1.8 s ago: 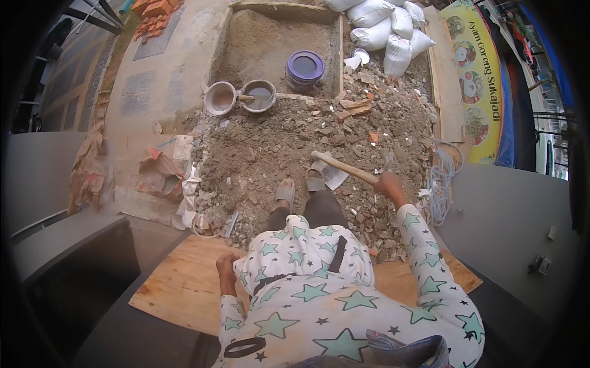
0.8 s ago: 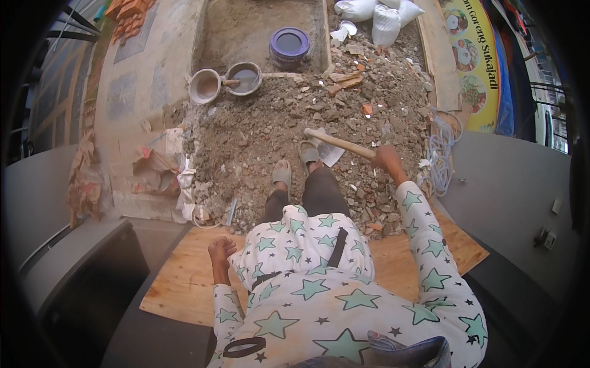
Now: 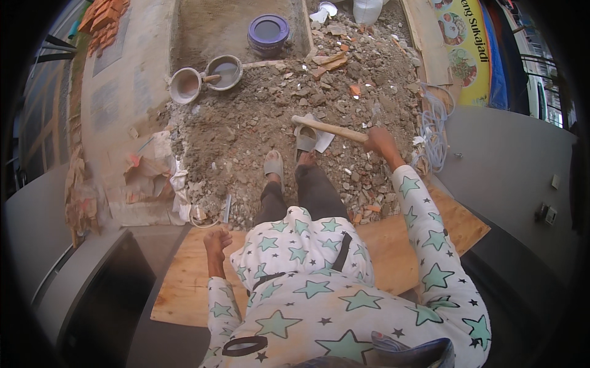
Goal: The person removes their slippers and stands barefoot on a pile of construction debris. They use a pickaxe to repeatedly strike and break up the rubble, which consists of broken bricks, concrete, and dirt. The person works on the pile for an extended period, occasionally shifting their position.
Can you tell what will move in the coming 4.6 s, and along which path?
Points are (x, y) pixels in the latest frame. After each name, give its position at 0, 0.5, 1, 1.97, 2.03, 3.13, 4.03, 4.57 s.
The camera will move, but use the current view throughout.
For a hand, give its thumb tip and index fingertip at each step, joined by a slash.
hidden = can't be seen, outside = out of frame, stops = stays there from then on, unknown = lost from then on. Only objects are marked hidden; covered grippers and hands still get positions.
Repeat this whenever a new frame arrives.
left hand: (219, 231)/(222, 230) (214, 213)/(216, 214) (214, 207)/(215, 209) (215, 210)/(216, 211) (215, 209)/(215, 210) (219, 212)/(220, 212) (244, 232)/(244, 232) (261, 249)/(262, 249)
right hand: (368, 150)/(373, 143) (368, 151)/(372, 144) (366, 152)/(371, 144) (367, 149)/(371, 141) (367, 150)/(371, 141) (369, 148)/(372, 142) (363, 144)/(366, 138) (360, 141)/(362, 137)

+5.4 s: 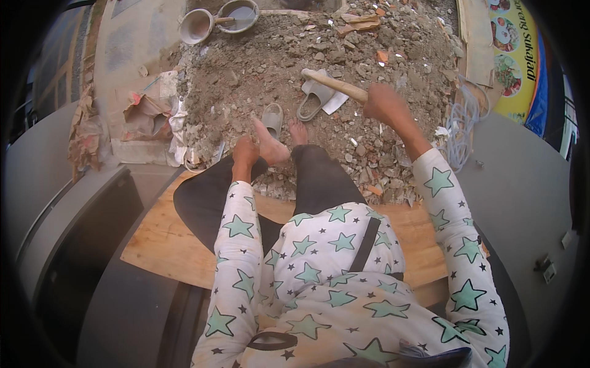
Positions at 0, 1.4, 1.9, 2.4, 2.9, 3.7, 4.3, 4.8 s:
left hand: (254, 144)/(253, 142) (279, 152)/(269, 156) (276, 160)/(267, 155) (274, 161)/(275, 140) (271, 157)/(282, 143) (289, 150)/(293, 141) (241, 185)/(240, 179) (243, 180)/(240, 173)

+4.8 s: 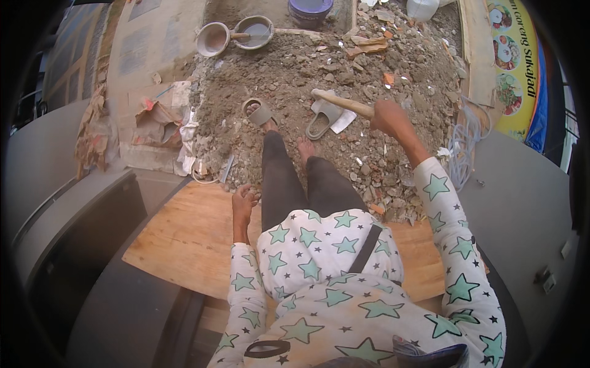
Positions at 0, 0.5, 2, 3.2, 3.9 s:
hoe with wooden handle: (341, 102) (341, 102) (343, 102) (389, 165) (384, 159)
left hand: (253, 191)/(250, 184) (256, 204)/(254, 196) (239, 195)/(239, 188) (199, 159)/(202, 152) (191, 159)/(193, 152)
right hand: (376, 123)/(379, 116) (376, 122)/(380, 115) (374, 128)/(375, 121) (427, 213)/(424, 203) (427, 211)/(425, 204)

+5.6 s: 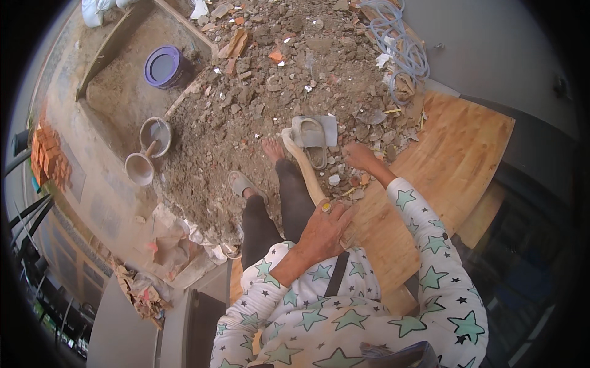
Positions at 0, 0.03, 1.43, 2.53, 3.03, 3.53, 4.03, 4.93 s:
hoe with wooden handle: (308, 175) (307, 174) (302, 173) (302, 172) (302, 172) (278, 149) (205, 189) (181, 213)
gray slipper: (313, 141) (313, 141) (312, 142) (350, 117) (346, 121) (354, 163) (342, 152) (301, 195)
left hand: (352, 238)/(354, 208) (352, 239)/(355, 211) (345, 255)/(350, 250) (340, 254)/(345, 247) (340, 253)/(345, 244) (304, 182)/(293, 177) (198, 205)/(195, 207) (177, 222)/(173, 221)
right hand: (347, 158)/(347, 154) (345, 156)/(346, 153) (316, 143)/(316, 142) (362, 131)/(363, 124) (360, 136)/(359, 129) (369, 174)/(368, 165) (355, 158)/(354, 149) (321, 186)/(318, 180)

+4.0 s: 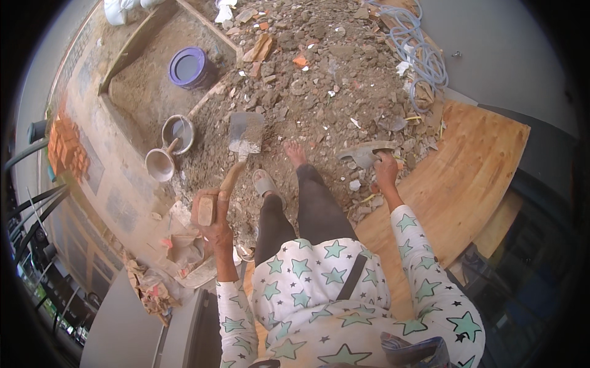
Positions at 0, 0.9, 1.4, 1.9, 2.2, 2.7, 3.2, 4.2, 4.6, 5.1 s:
hoe with wooden handle: (232, 177) (202, 205) (209, 205) (210, 206) (211, 205) (212, 203) (211, 197) (219, 204) (229, 193) (364, 166)
gray slipper: (368, 153) (336, 185) (296, 170) stops
left hand: (224, 193)/(221, 195) (197, 214)/(193, 213) (203, 216)/(198, 213) (207, 220)/(201, 217) (207, 220)/(202, 216) (211, 217)/(205, 214) (215, 215)/(207, 213) (229, 229)/(228, 218) (229, 246)/(228, 238) (219, 259)/(217, 251)
right hand: (379, 163)/(378, 153) (344, 189)/(341, 184) (331, 207)/(329, 205) (328, 223)/(327, 220) (331, 229)/(330, 228) (338, 235)/(337, 230) (292, 177)/(286, 166) (236, 220)/(236, 215) (251, 187)/(249, 181) (413, 199)/(408, 187)

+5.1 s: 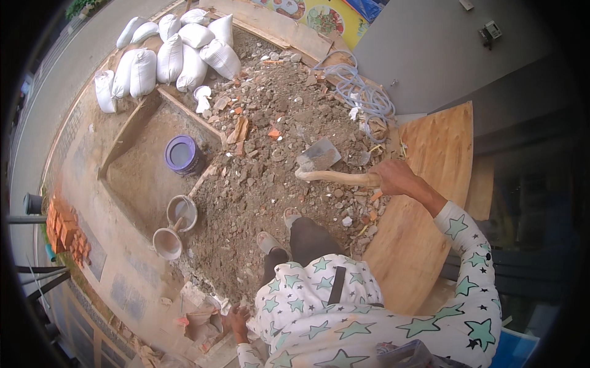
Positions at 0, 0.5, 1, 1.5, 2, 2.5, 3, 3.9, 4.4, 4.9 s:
hoe with wooden handle: (339, 178) (376, 160) (378, 166) (386, 188) (382, 195) (387, 197) (389, 199) (390, 207) (387, 210) (389, 205)
left hand: (243, 309)/(239, 304) (230, 290)/(226, 285) (245, 262)/(240, 257) (235, 253)/(230, 250) (216, 221)/(214, 219) (225, 191)/(223, 190) (215, 179)/(213, 178) (222, 189)/(221, 188) (227, 182)/(226, 181) (229, 202)/(227, 200)
right hand: (382, 184)/(376, 179) (431, 176)/(423, 167) (417, 183)/(415, 180) (426, 206)/(423, 201) (415, 217)/(415, 214) (415, 220)/(415, 215) (417, 222)/(417, 218) (412, 230)/(412, 227) (406, 231)/(405, 227) (413, 229)/(414, 225)

